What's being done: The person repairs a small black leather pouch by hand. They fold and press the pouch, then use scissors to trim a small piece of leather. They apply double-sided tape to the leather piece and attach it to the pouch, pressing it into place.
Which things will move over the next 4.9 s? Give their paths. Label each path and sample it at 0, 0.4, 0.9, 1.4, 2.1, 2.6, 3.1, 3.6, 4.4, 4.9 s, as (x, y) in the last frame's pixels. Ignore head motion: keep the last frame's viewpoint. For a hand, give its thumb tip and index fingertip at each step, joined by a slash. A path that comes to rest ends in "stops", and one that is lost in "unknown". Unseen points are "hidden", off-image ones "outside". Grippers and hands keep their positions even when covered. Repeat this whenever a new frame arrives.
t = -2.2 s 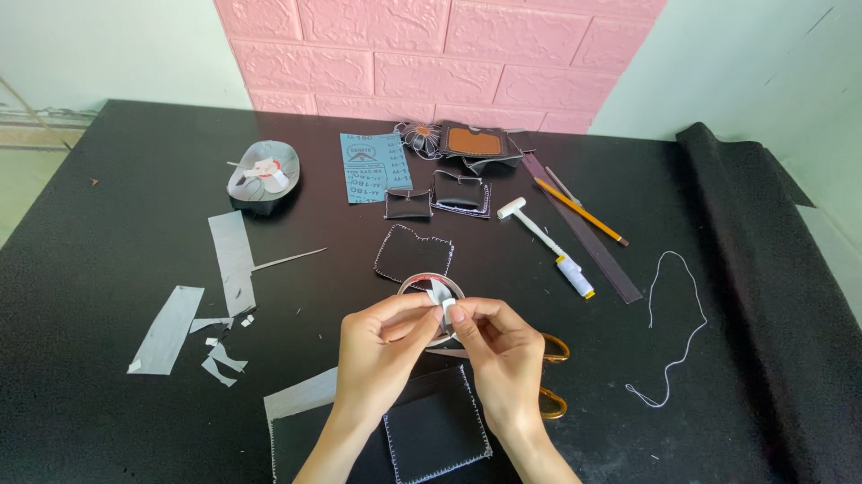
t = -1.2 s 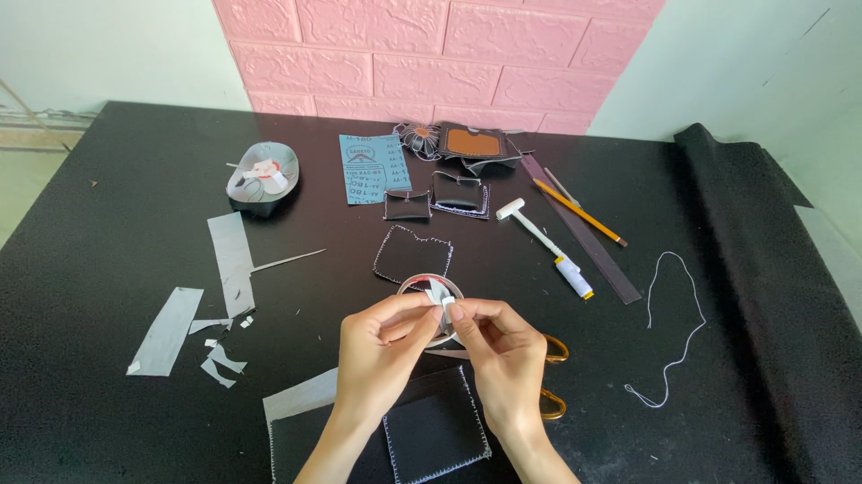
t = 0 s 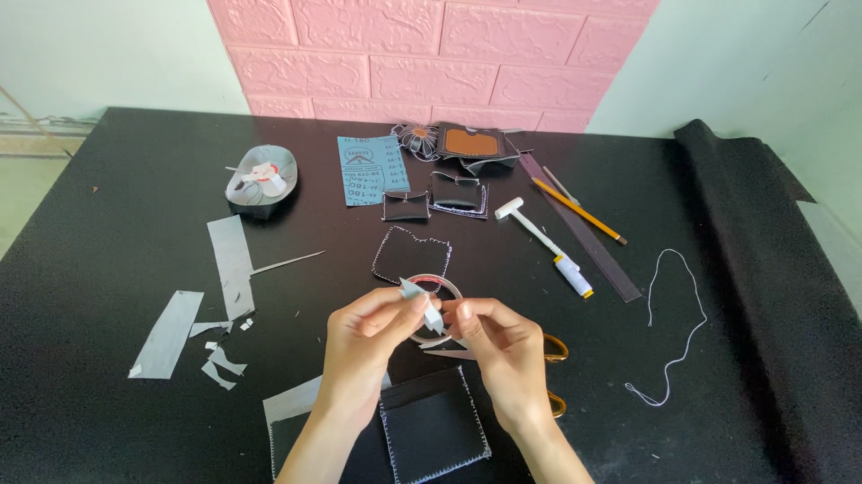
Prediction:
small leaf-shaped leather cutout, black with gray back: (423, 304) (424, 300) (414, 303) (425, 303) (439, 303) (436, 309) (445, 304) stops
left hand: (425, 302)/(432, 298) (435, 310)/(439, 305) (427, 309)/(434, 313) (433, 320)/(450, 329) (432, 312)/(434, 304) (436, 324)/(437, 312) (437, 323)/(444, 309) (445, 323)/(443, 305) (440, 315)/(448, 307) (430, 305)/(446, 305)
right hand: (461, 309)/(444, 312) (442, 326)/(443, 314) (434, 330)/(437, 319) (453, 327)/(448, 325) (445, 323)/(444, 312) (445, 325)/(440, 320) (450, 319)/(444, 318) (459, 315)/(453, 318) (451, 319)/(448, 309) (457, 311)/(449, 301)

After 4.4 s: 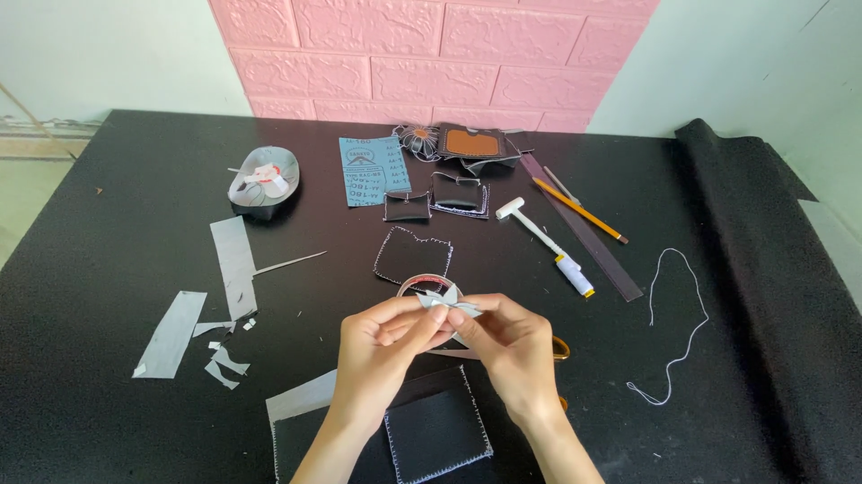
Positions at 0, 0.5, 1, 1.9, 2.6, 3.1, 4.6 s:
right hand: (452, 318)/(449, 308) (458, 310)/(450, 301) (464, 304)/(473, 298) (454, 318)/(450, 310) (452, 320)/(447, 313) (450, 321)/(447, 316) (448, 320)/(450, 325)

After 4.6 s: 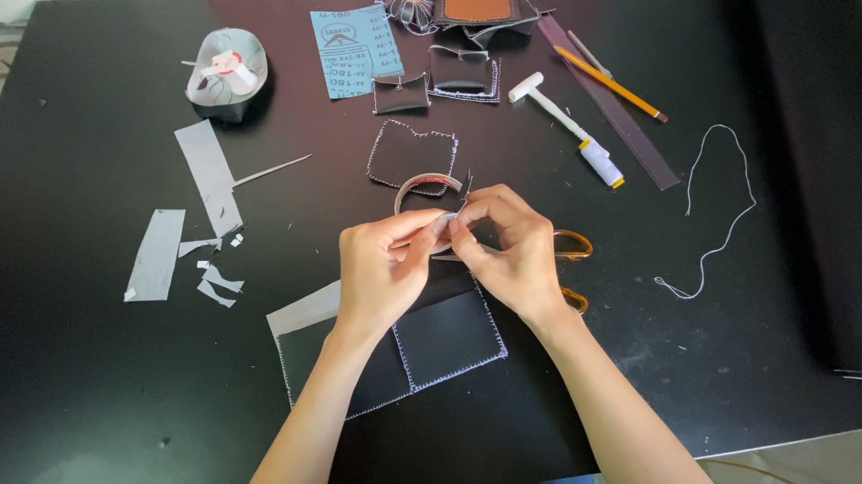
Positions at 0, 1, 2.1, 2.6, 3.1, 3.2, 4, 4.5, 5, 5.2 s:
left hand: (438, 225)/(453, 213) (443, 227)/(458, 216) (440, 233)/(452, 209) (448, 234)/(451, 209) (440, 234)/(451, 218) (444, 234)/(453, 215) (442, 231)/(446, 219) (433, 230)/(438, 222) (437, 227)/(437, 220) (434, 221)/(431, 215)

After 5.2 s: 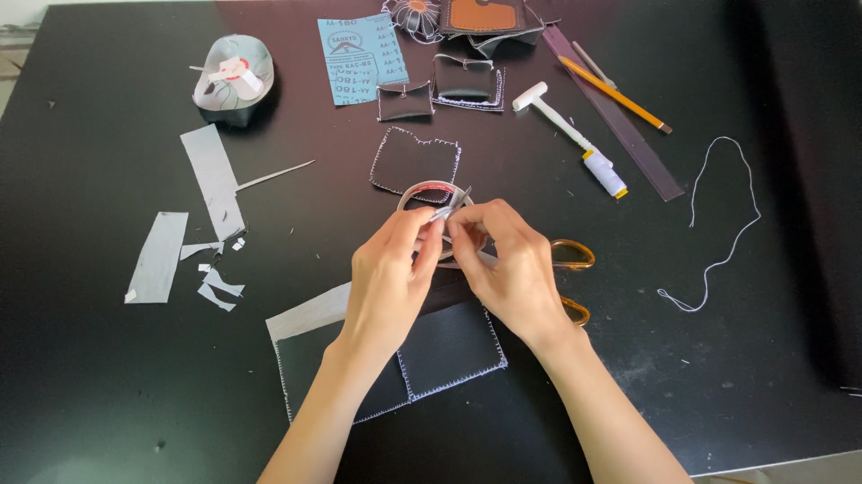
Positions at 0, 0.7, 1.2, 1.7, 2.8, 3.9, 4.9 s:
left hand: (439, 226)/(437, 220) (449, 231)/(458, 224) (447, 226)/(456, 218) (444, 228)/(451, 218) (446, 231)/(453, 225) (448, 228)/(454, 222) (441, 226)/(447, 223)
right hand: (457, 225)/(451, 228) (460, 216)/(453, 212) (455, 219)/(453, 211) (457, 222)/(453, 218) (467, 230)/(466, 227) (463, 228)/(457, 229) (462, 230)/(457, 229)

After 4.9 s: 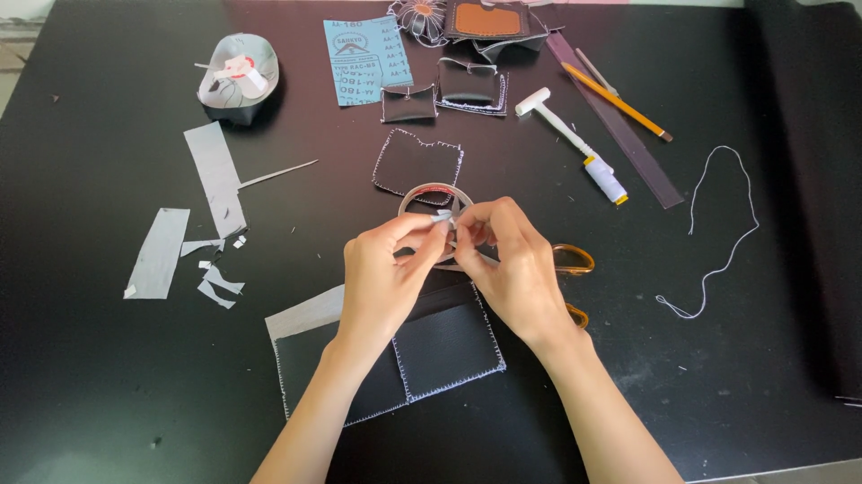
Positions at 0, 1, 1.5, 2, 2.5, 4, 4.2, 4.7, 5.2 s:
small leaf-shaped leather cutout, black with gray back: (448, 214) (448, 214) (448, 205) (453, 208) (447, 212) (224, 112) (105, 138) (207, 111) (366, 137)
small white tape backing paper: (443, 215) (462, 218) (459, 216) (467, 214) (457, 222) (355, 222) (333, 223) (279, 227) (224, 231)
left hand: (443, 228)/(450, 225) (445, 226)/(452, 227) (439, 215)/(458, 226) (436, 223)/(446, 212) (452, 228)/(451, 216) (217, 173)/(224, 152) (125, 199)/(128, 176) (200, 150)/(216, 136) (350, 171)/(367, 157)
right hand: (464, 232)/(459, 232) (472, 222)/(465, 218) (468, 223)/(465, 218) (476, 220)/(469, 217) (466, 232)/(459, 226) (368, 228)/(364, 219) (261, 222)/(256, 215) (339, 155)/(333, 132) (411, 168)/(411, 122)

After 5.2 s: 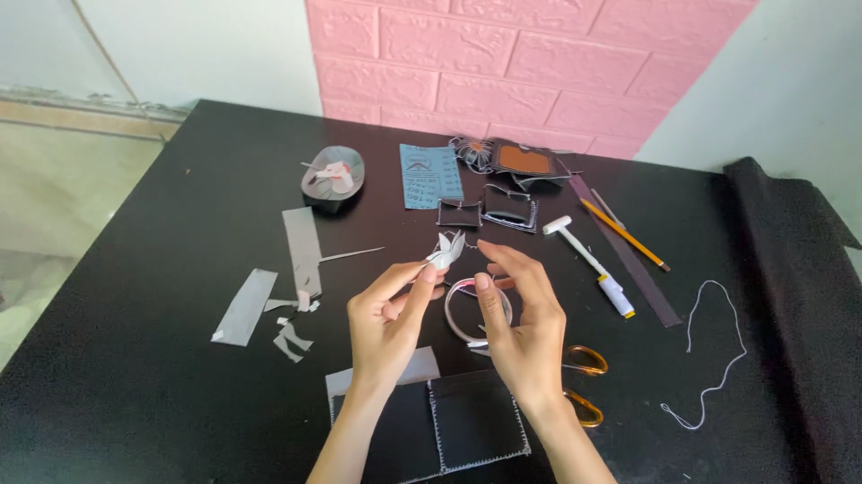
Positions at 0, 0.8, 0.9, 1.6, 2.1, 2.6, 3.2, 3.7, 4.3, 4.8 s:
small leaf-shaped leather cutout, black with gray back: (446, 251) (482, 280) (484, 281) (472, 279) (486, 287) (495, 334) (517, 366) (558, 402) outside (511, 448)
black leather folding pouch with white stitching: (434, 428) (434, 428) (434, 428) (434, 428) (434, 428) (434, 428) (442, 435) (477, 458) stops
left hand: (432, 274)/(442, 264) (461, 292)/(473, 291) (462, 292)/(475, 292) (459, 297)/(461, 292) (431, 306)/(425, 293) (363, 483)/outside outside/(329, 441) (459, 455)/(434, 419) (470, 469)/(446, 454) (453, 427)/(480, 444)
right hand: (480, 279)/(481, 247) (494, 291)/(507, 273) (503, 291)/(508, 285) (502, 288)/(502, 269) (510, 290)/(505, 287) (513, 339)/(501, 346) (532, 378)/(518, 378) (565, 415)/(550, 416) outside/(635, 481) (536, 447)/(522, 452)

